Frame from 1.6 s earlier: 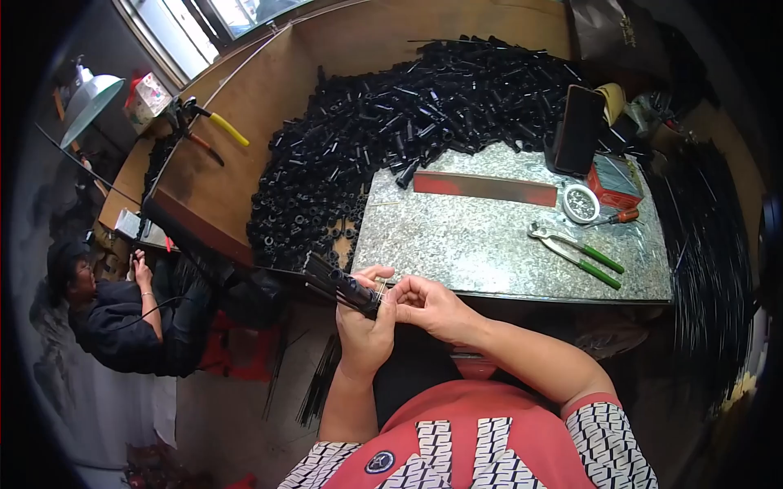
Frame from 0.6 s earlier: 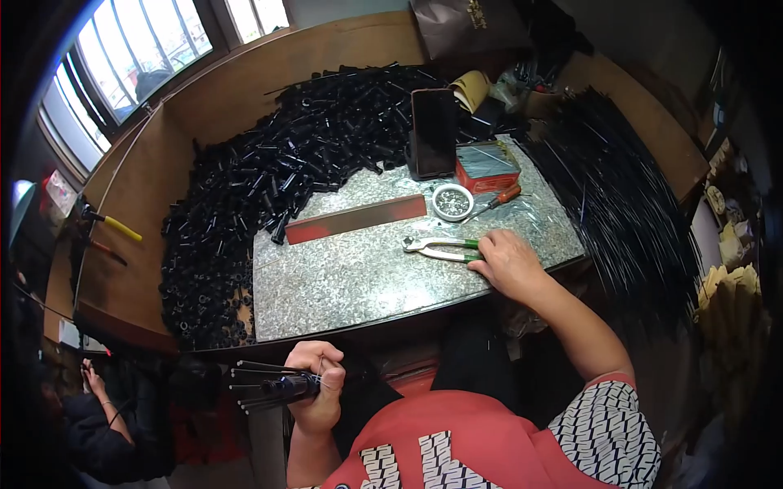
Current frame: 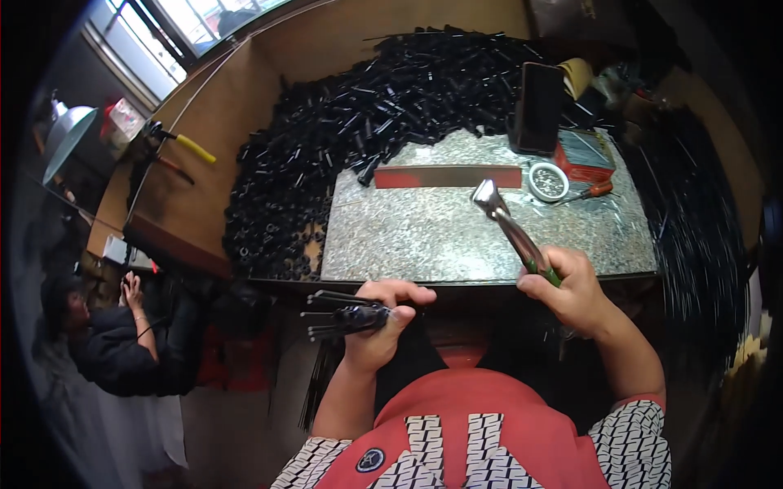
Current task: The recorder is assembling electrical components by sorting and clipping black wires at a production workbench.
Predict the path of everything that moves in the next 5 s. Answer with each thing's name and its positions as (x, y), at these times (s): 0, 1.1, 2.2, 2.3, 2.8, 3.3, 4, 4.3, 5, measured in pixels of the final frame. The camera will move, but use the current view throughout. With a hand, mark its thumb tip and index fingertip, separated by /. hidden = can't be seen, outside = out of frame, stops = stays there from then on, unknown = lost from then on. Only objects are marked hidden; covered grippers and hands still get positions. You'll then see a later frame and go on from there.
bundle of black ribs with plastic hub: (356, 318) (363, 320) (362, 304) (364, 301) (367, 294) (379, 301) (374, 305) (390, 307) (391, 312)
green-handled pincers: (516, 236) (450, 328) (441, 315) (448, 336) (447, 312) (454, 313) (464, 311) (472, 314) (468, 319)
left hand: (411, 309)/(396, 309) (401, 363)/(396, 294) (400, 342)/(401, 295) (392, 342)/(406, 294) (411, 331)/(404, 293) (436, 333)/(407, 312) (420, 342)/(397, 292) (431, 349)/(404, 292) (441, 344)/(405, 302)
right hand: (525, 285)/(534, 280) (482, 343)/(485, 325) (481, 335)/(476, 308) (483, 353)/(480, 360) (481, 342)/(472, 298) (477, 337)/(491, 323) (500, 316)/(518, 299) (506, 315)/(528, 300) (507, 320)/(515, 305)

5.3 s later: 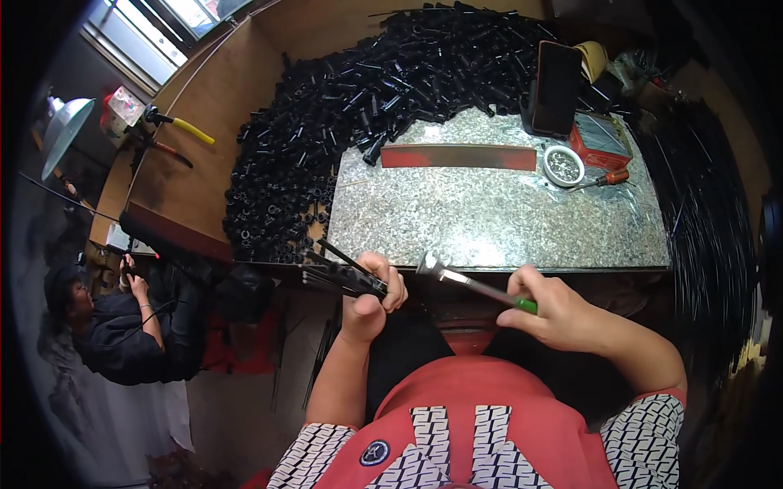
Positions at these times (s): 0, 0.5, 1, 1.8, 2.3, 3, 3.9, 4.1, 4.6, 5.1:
bundle of black ribs with plastic hub: (352, 279) (335, 282) (352, 288) (368, 283) (376, 322) (390, 315) (425, 294) (427, 295) (401, 286) (369, 286)
green-handled pincers: (477, 286) (498, 257) (483, 260) (473, 281) (472, 339) (483, 342) (502, 301) (498, 305) (480, 305) (555, 211)
left hand: (358, 308)/(383, 277) (335, 316)/(371, 288) (395, 324)/(389, 295) (414, 316)/(398, 287) (402, 365)/(420, 297) (416, 368)/(440, 306) (462, 333)/(456, 290) (463, 335)/(452, 292) (450, 322)/(438, 287) (418, 297)/(408, 276)
right hand: (501, 323)/(517, 297) (534, 286)/(557, 274) (526, 255)/(534, 241) (529, 272)/(540, 276) (511, 376)/(519, 355) (517, 365)/(523, 376) (537, 318)/(525, 272) (538, 317)/(515, 279) (492, 330)/(504, 313) (550, 233)/(557, 235)

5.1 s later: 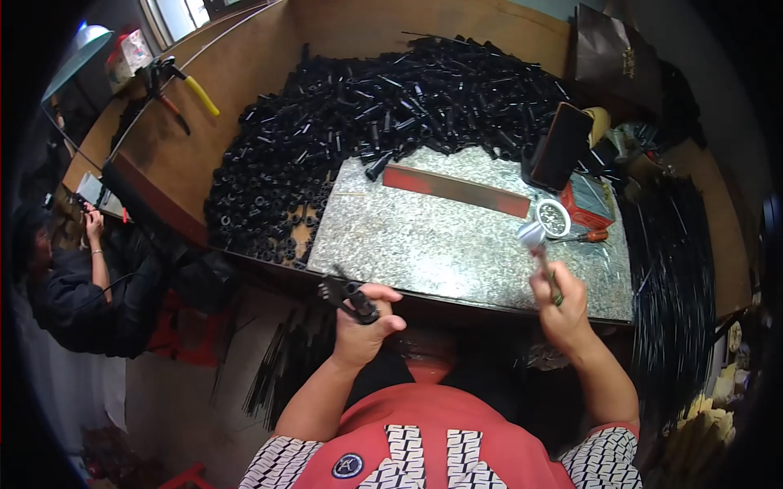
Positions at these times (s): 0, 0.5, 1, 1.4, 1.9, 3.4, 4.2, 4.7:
bundle of black ribs with plastic hub: (352, 301) (339, 313) (365, 308) (365, 310) (407, 324) (406, 321) (393, 318) (390, 320)
green-handled pincers: (542, 259) (521, 201) (519, 205) (522, 203) (513, 225) (469, 282) (453, 309) (453, 312)
left hand: (402, 319)/(392, 297) (393, 335)/(379, 307) (410, 328)/(396, 309) (410, 330)/(398, 309) (440, 349)/(437, 301) (441, 345)/(427, 288) (430, 347)/(417, 296) (421, 346)/(422, 327)
right hand: (535, 278)/(540, 280) (550, 222)/(551, 215) (549, 222)/(552, 219) (549, 220)/(554, 214) (504, 248)/(504, 253) (437, 304)/(433, 302) (415, 328)/(416, 324) (412, 329)/(414, 326)

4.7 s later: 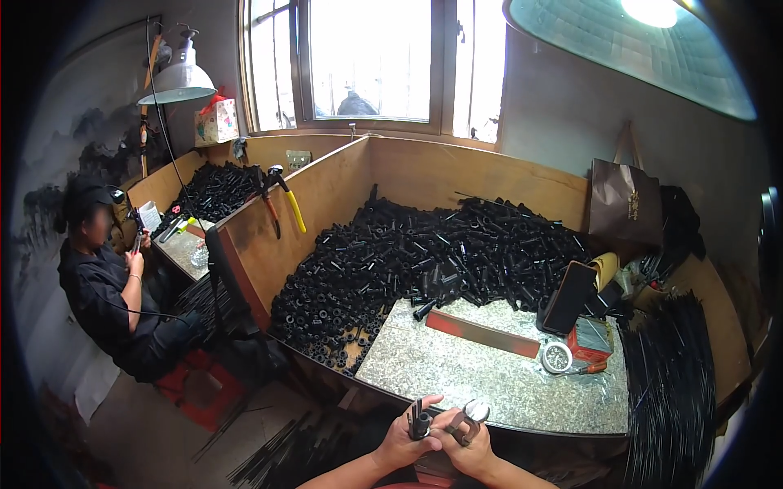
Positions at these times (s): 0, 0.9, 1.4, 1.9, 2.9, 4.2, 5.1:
bundle of black ribs with plastic hub: (418, 423) (414, 424) (411, 423) (394, 422) (385, 415) (392, 423) (361, 397)
green-handled pincers: (467, 423) (456, 422) (451, 425) (427, 413) (453, 440) (454, 446) (469, 425)
left hand: (440, 443)/(441, 432) (438, 445)/(434, 406) (434, 445)/(429, 400) (418, 461)/(427, 404) (406, 448)/(427, 416) (422, 453)/(426, 419) (356, 420)/(403, 398)
right hand: (433, 433)/(435, 431) (429, 436)/(433, 431) (429, 435)/(432, 429) (412, 438)/(420, 431) (485, 446)/(467, 418) (488, 456)/(472, 420) (496, 452)/(489, 412)

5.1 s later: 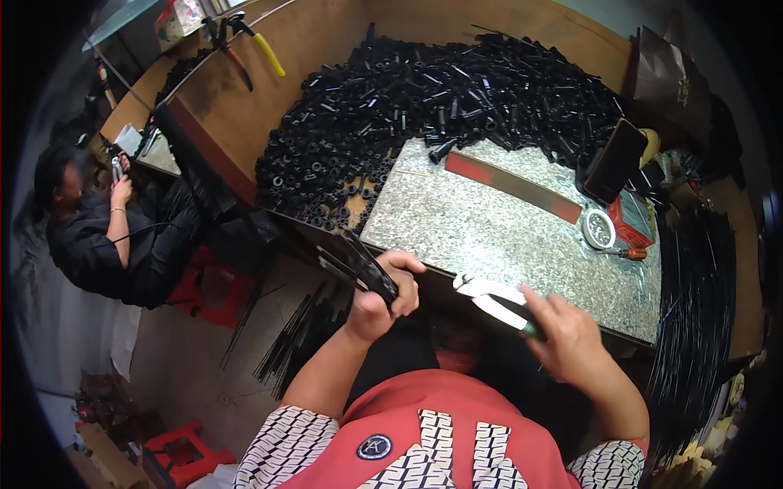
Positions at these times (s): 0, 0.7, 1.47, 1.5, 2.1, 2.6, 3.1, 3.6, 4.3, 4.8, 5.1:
bundle of black ribs with plastic hub: (365, 269) (424, 302) (492, 314) (491, 313) (507, 320) (537, 313) (542, 294) (537, 290) (534, 291) (523, 284) (520, 283)
green-handled pincers: (499, 302) (628, 283) stops
small black plastic ring cap: hidden hidden hidden hidden hidden hidden hidden hidden (423, 180) (528, 188) (531, 193)
left hand: (360, 305)/(421, 266) (313, 250)/(372, 243) (511, 287)/(475, 190) (509, 274)/(474, 182) (550, 262)/(558, 243) (541, 250)/(545, 234) (568, 238)/(571, 230) (336, 187)/(326, 184) (421, 183)/(415, 165) (516, 204)/(527, 171) (519, 211)/(535, 176)
right hand: (531, 341)/(527, 288) (515, 368)/(521, 286) (458, 344)/(471, 352) (456, 343)/(471, 354) (463, 359)/(474, 341) (534, 273)/(552, 278) (554, 258)/(551, 241) (561, 245)/(558, 222) (550, 244)/(553, 230) (535, 239)/(539, 231) (529, 235)/(534, 228)

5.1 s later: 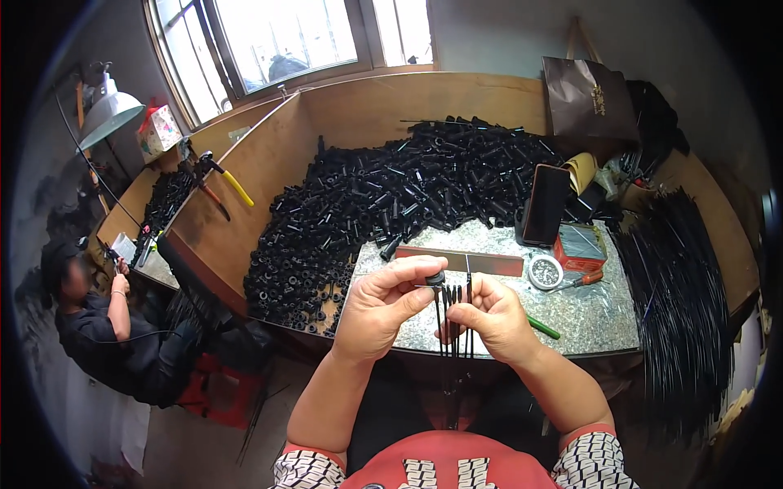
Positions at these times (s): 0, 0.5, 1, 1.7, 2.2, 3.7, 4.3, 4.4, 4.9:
bundle of black ribs with plastic hub: (454, 346) (447, 343) (445, 344) (437, 354) (437, 358) (362, 336) (347, 327) (360, 328) (381, 350)
green-handled pincers: (525, 322) (525, 322) (525, 322) (525, 322) (525, 322) (525, 322) (525, 322) (481, 319) (483, 315)
small black plastic ring cap: (434, 279) (427, 283) (428, 291) (422, 301) (426, 307) (356, 324) (345, 320) (358, 321) (380, 341)
left hand: (429, 295)/(434, 266) (424, 294)/(429, 272) (416, 297)/(424, 280) (412, 309)/(428, 284) (421, 301)/(431, 254) (376, 316)/(361, 312) (364, 312)/(350, 313) (374, 311)/(366, 316) (399, 336)/(389, 340)
right hand: (451, 307)/(457, 300) (439, 311)/(440, 302) (437, 315)/(432, 316) (430, 322)/(427, 336) (426, 338)/(437, 345) (382, 356)/(397, 343) (472, 345)/(481, 332) (505, 333)/(514, 320) (514, 331)/(526, 324)

